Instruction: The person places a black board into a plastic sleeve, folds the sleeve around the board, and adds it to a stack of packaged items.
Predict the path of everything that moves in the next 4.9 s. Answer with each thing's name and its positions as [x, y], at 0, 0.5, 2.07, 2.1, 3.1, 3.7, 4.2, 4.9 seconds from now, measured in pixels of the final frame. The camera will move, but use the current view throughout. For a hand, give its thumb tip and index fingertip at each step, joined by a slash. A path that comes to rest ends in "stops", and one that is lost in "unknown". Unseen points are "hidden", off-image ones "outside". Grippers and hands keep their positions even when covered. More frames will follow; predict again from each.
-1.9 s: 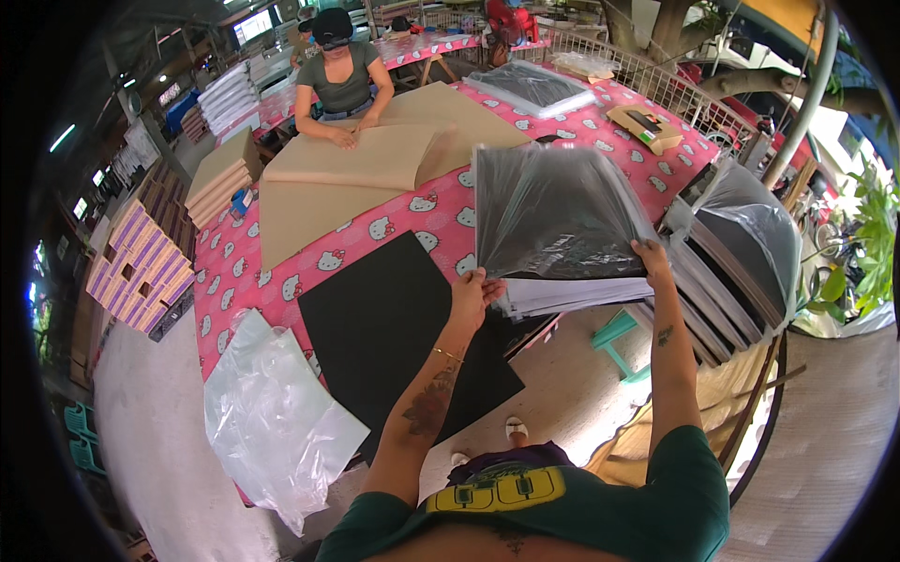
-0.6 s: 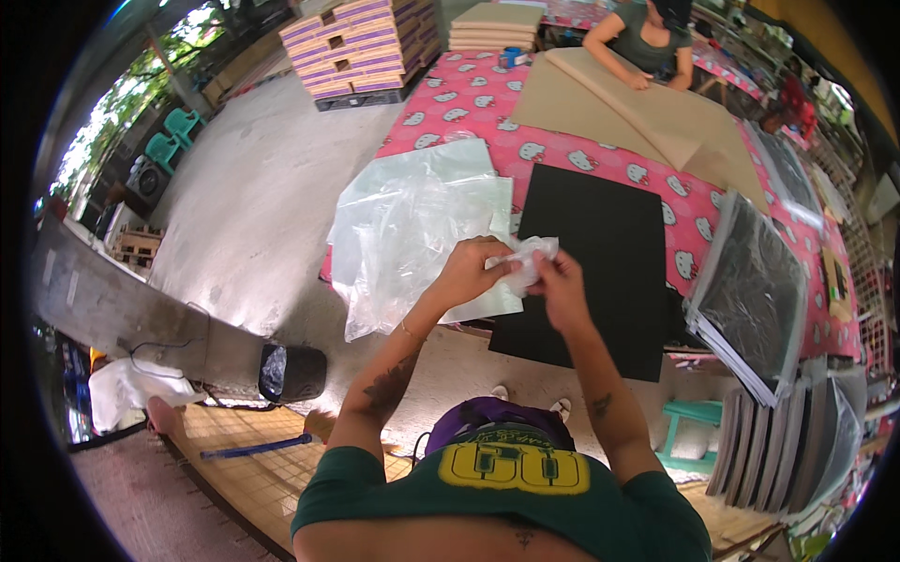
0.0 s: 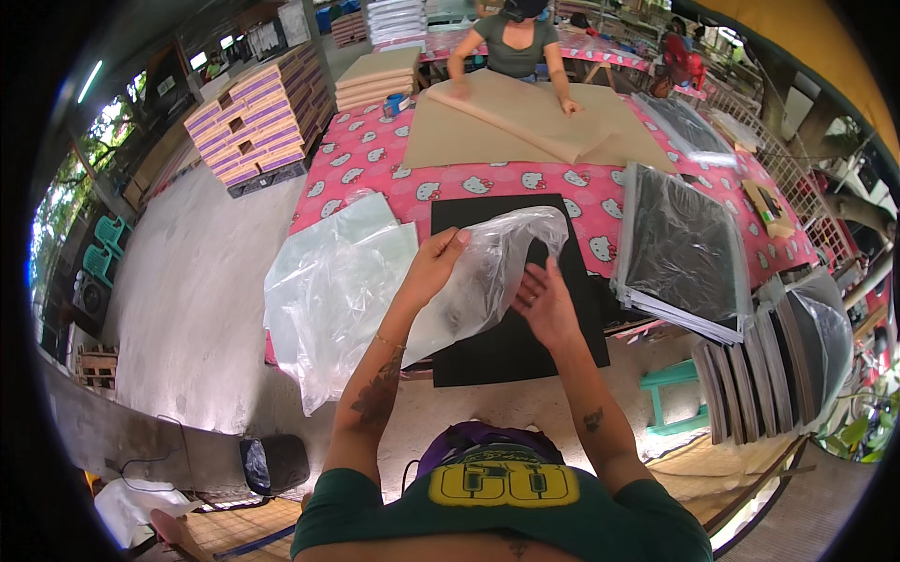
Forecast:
clear plastic sleeve: [478, 274] [530, 276] [475, 325] [476, 323] [484, 350] [602, 227] [529, 224] [526, 386]
left hand: [466, 238]/[455, 257] [490, 249]/[491, 240] [449, 301]/[448, 301] [448, 301]/[449, 300] [427, 321]/[408, 276] [448, 236]/[434, 225] [416, 321]/[410, 323] [411, 391]/[421, 374]
right hand: [546, 266]/[531, 267] [604, 259]/[628, 243] [516, 339]/[523, 332] [516, 340]/[522, 332] [543, 366]/[531, 333] [722, 270]/[725, 246] [628, 306]/[630, 302] [660, 334]/[642, 348]

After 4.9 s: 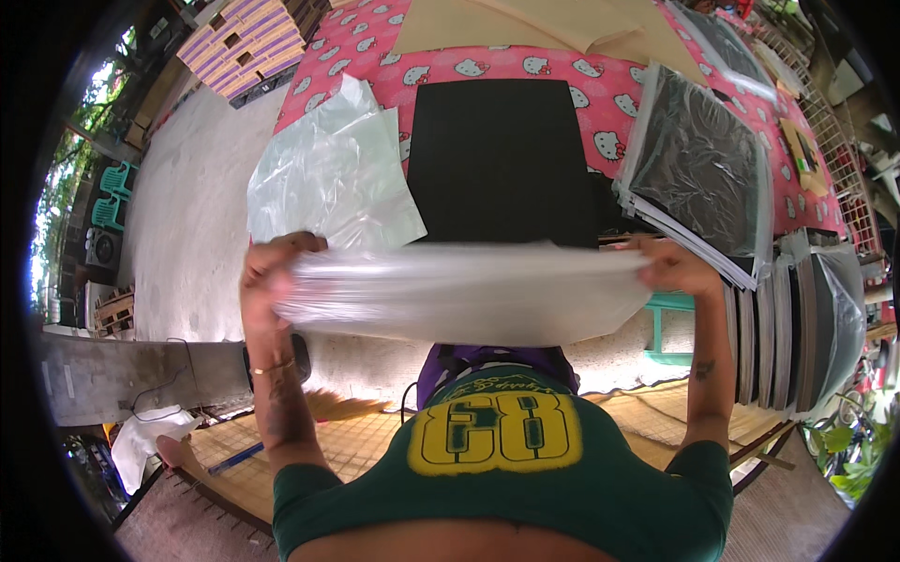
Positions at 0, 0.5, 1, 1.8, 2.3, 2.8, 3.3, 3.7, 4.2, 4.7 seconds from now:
black and white board: [502, 176] [502, 176] [502, 176] [502, 176] [504, 168] [505, 19] outside outside outside [499, 132]
clear plastic sleeve: [464, 292] [549, 279] [506, 254] [504, 301] [501, 287] outside outside hidden outside [501, 126]
left hand: [317, 293]/[340, 273] [414, 330]/[416, 324] [368, 234]/[389, 235] [402, 293]/[398, 273] [401, 293]/[401, 269] [282, 38]/[298, 11] [327, 103]/[311, 82] [326, 129]/[311, 88] [339, 159]/[327, 127] [386, 207]/[394, 209]
right hand: [655, 253]/[633, 265] [670, 176]/[639, 188] [638, 223]/[609, 228] [602, 290]/[600, 270] [607, 282]/[613, 252] [718, 53]/[705, 28] [685, 91]/[690, 82] [621, 196]/[628, 179] [686, 165]/[715, 145] [598, 251]/[601, 245]

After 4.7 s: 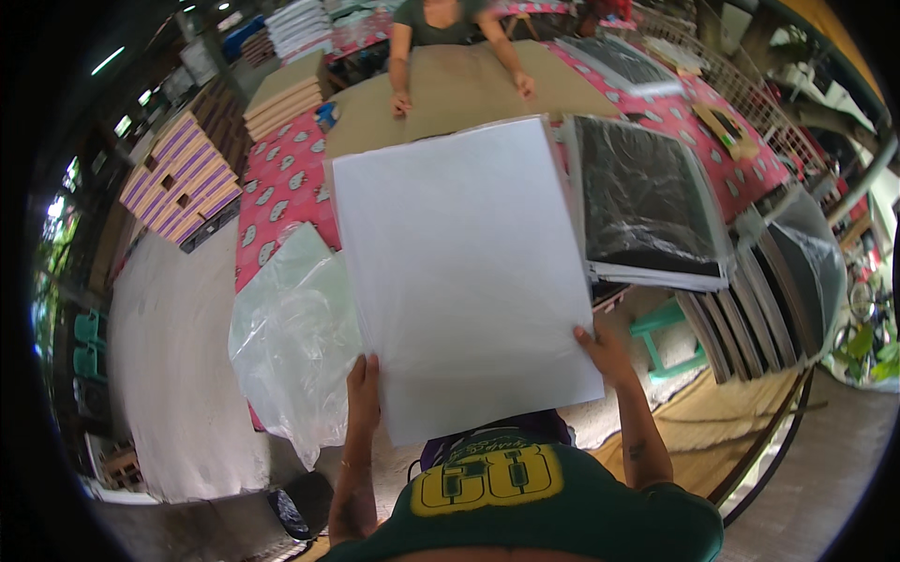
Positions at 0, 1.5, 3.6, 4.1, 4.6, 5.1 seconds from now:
black and white board: [464, 281] [668, 197] [647, 210] stops
clear plastic sleeve: [464, 274] [671, 196] [647, 210] stops
clear plastic sleeve: hidden [334, 337] [449, 328] [537, 344] [481, 343] [545, 379]
left hand: [376, 359]/[382, 356] [576, 250]/[574, 246] [351, 302]/[358, 299] [303, 361]/[291, 344] [382, 307]/[387, 302] [496, 358]/[496, 312]
right hand: [578, 331]/[578, 322] [645, 263]/[654, 237] [584, 284]/[577, 287] [610, 273]/[605, 264] [570, 315]/[558, 302] [575, 338]/[564, 318]

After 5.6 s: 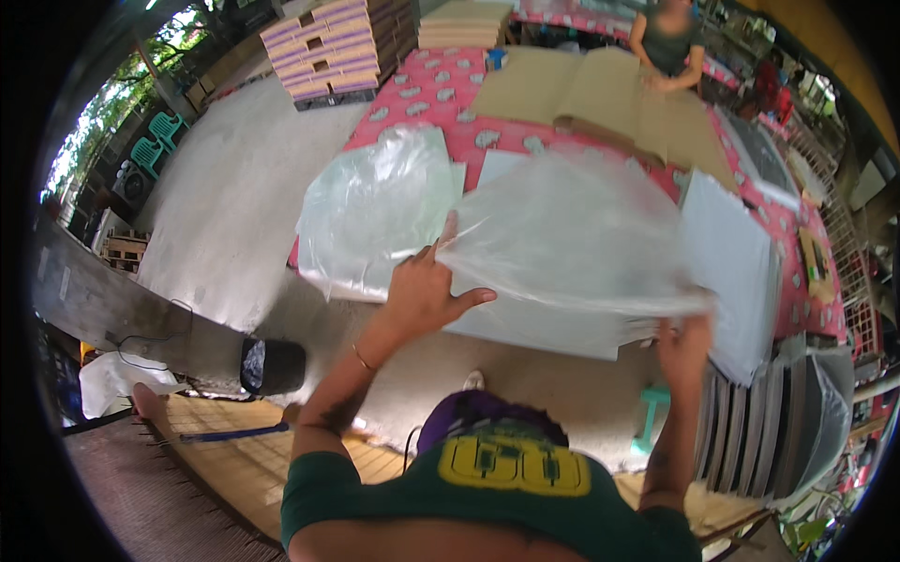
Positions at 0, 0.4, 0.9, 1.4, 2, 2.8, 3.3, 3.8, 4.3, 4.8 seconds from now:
black and white board: [541, 267] [541, 267] [541, 267] [541, 267] [559, 244] [571, 146] [711, 231] [719, 263] stops
clear plastic sleeve: [570, 239] [582, 349] [494, 337] [513, 359] [552, 267] [574, 141] [713, 228] [719, 260] [719, 270] [719, 270]
clear plastic sleeve: hidden hidden hidden hidden hidden [385, 214] [385, 214] [385, 214] [383, 216] [416, 219]
left hand: [471, 293]/[457, 236] [458, 368]/[456, 356] [428, 262]/[447, 267] [432, 333]/[430, 312] [340, 215]/[379, 188] [456, 202]/[462, 205] [616, 229]/[613, 235] [657, 282]/[655, 289] [355, 237]/[338, 213] [434, 243]/[413, 215]
right hand: [658, 321]/[661, 310] [702, 309]/[678, 304] [630, 371]/[611, 369] [601, 371]/[616, 349] [761, 308]/[748, 268] [628, 269]/[624, 268] [744, 330]/[739, 331] [702, 304]/[719, 293] [689, 289]/[703, 280] [486, 230]/[474, 232]

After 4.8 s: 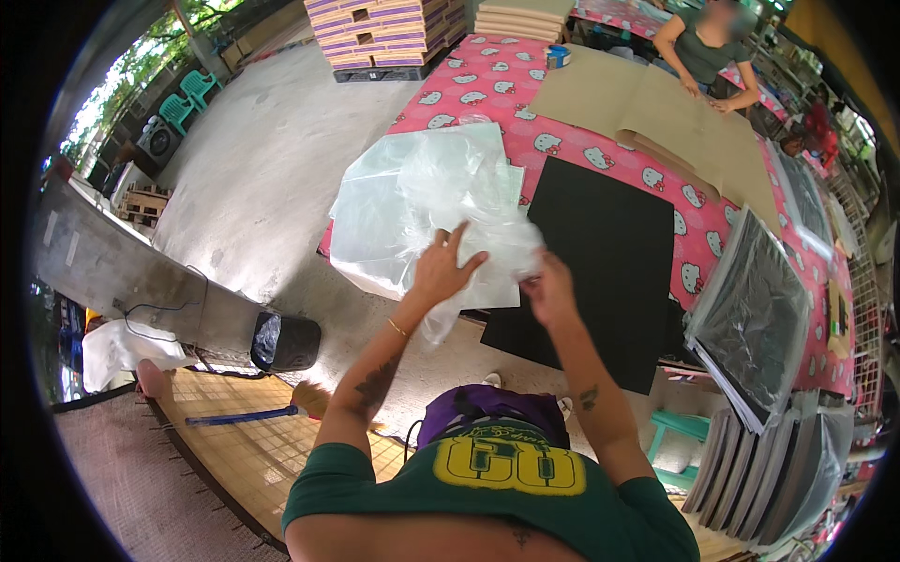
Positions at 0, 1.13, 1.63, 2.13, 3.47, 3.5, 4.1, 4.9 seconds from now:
black and white board: [598, 271] [598, 271] [598, 271] [598, 271] [598, 271] [598, 271] [631, 312] [677, 150]
clear plastic sleeve: [464, 225] [563, 277] [567, 323] [580, 325] [557, 390] [553, 388] [641, 385] [699, 134]
left hand: [486, 258]/[464, 223] [520, 240]/[522, 249] [575, 274]/[597, 233] [493, 295]/[487, 284] [463, 352]/[467, 338] [465, 348]/[469, 331] [417, 249]/[452, 239] [548, 116]/[554, 117]
right hand: [542, 250]/[527, 249] [625, 295]/[607, 284] [627, 348]/[622, 327] [693, 371]/[686, 370] [631, 413]/[642, 393] [632, 410]/[645, 391] [781, 384]/[770, 338] [785, 257]/[776, 248]

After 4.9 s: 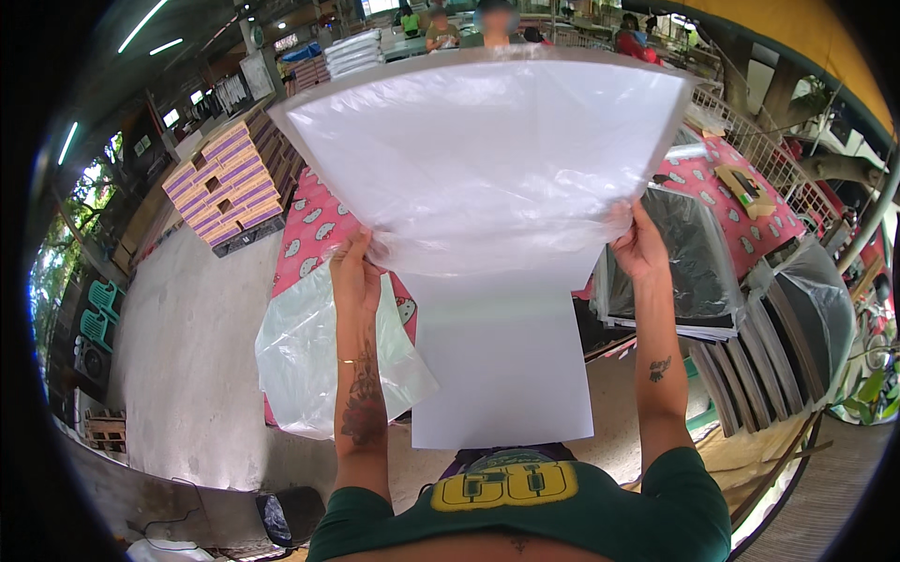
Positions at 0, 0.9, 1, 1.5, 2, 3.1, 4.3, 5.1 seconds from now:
black and white board: [489, 183] [626, 173] [636, 192] [660, 250] stops
clear plastic sleeve: [489, 162] [632, 173] [641, 192] [662, 250] stops
clear plastic sleeve: hidden hidden hidden [335, 352] [335, 352] [443, 337] [450, 395] [561, 380]
left hand: [364, 229]/[370, 227] [506, 265]/[502, 277] [536, 269]/[532, 282] [600, 295]/[604, 303] [458, 353]/[453, 346] [426, 326]/[421, 331] [459, 365]/[453, 320] [445, 438]/[452, 423]
right hand: [637, 197]/[624, 196] [689, 285]/[679, 293] [706, 283]/[697, 290] [692, 291]/[709, 279] [635, 294]/[650, 278] [495, 308]/[451, 312] [502, 399]/[487, 385] [668, 321]/[636, 313]

